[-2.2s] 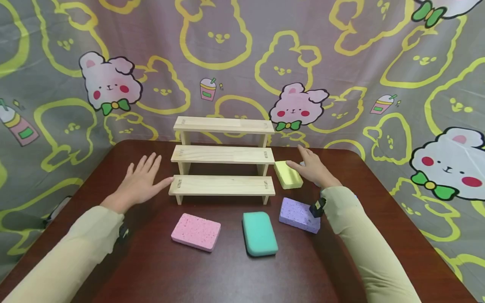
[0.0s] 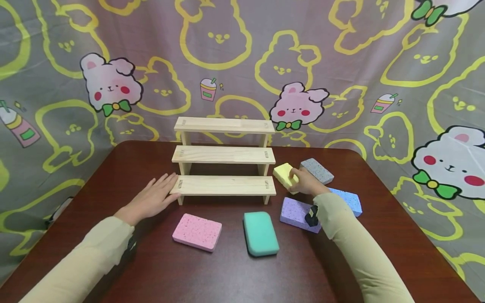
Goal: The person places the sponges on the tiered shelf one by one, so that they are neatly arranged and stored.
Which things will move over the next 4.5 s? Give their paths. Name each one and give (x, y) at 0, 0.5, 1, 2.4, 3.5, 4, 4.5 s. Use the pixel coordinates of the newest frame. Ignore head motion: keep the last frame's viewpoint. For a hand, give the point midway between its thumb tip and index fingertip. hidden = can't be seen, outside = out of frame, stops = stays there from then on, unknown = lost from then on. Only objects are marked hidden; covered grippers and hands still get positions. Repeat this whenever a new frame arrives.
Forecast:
yellow sponge: (288, 177) (290, 175) (297, 165) (284, 109) (224, 111) (211, 120) (209, 122)
right hand: (290, 185) (294, 181) (302, 169) (290, 115) (231, 118) (218, 124) (214, 124)

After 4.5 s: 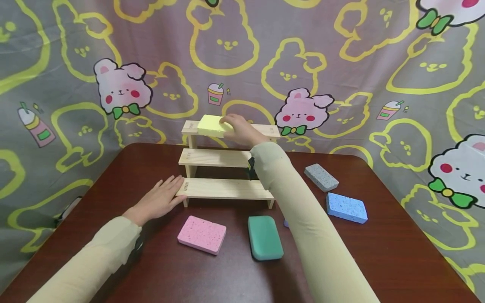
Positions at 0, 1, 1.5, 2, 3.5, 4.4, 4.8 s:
right hand: (221, 128) (222, 126) (221, 126) (222, 126) (260, 116) (304, 133) (319, 143)

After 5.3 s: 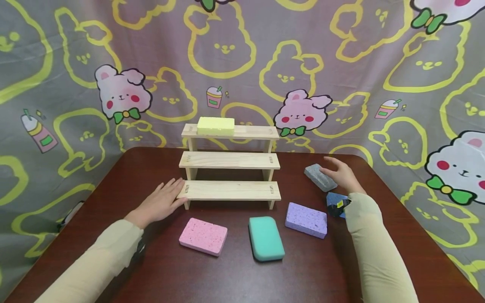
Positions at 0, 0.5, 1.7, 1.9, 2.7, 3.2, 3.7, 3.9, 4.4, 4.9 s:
gray sponge: (321, 177) (320, 177) (320, 176) (319, 176) (318, 164) (313, 148) (300, 133) (294, 130) (275, 126) (265, 128)
right hand: (323, 163) (322, 175) (322, 182) (322, 182) (323, 167) (318, 153) (306, 139) (301, 136) (283, 133) (272, 134)

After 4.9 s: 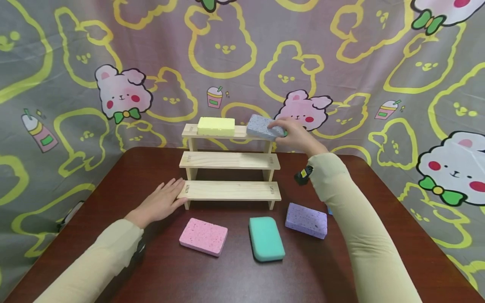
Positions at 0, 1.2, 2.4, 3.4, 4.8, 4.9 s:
gray sponge: (265, 128) (255, 129) stops
right hand: (272, 134) (261, 132) (261, 131) (274, 127) (326, 168) (329, 172)

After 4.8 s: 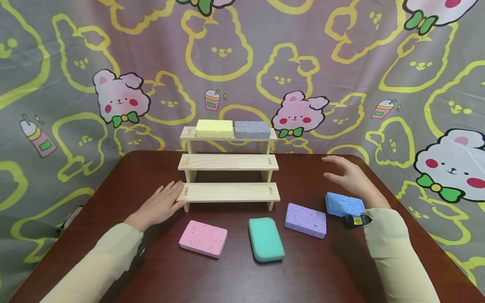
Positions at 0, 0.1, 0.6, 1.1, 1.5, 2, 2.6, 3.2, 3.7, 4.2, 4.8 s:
blue sponge: (346, 206) (346, 206) (346, 206) (345, 207) (345, 207) (345, 207) (341, 203) (331, 188) (316, 174) (297, 161) (273, 155)
right hand: (323, 167) (327, 172) (339, 191) (341, 207) (342, 209) (343, 209) (341, 203) (331, 188) (317, 176) (297, 163) (275, 158)

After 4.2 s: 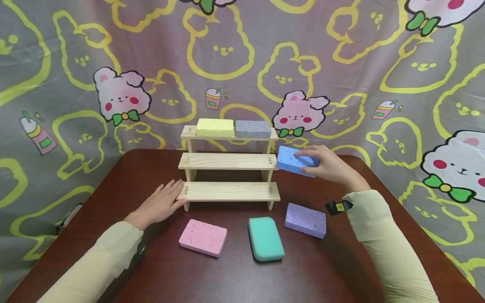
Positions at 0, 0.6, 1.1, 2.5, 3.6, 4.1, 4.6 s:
blue sponge: (298, 161) (275, 155) (252, 154) (214, 155) stops
right hand: (298, 163) (276, 157) (252, 157) (214, 158) (212, 159) (212, 157) (220, 154)

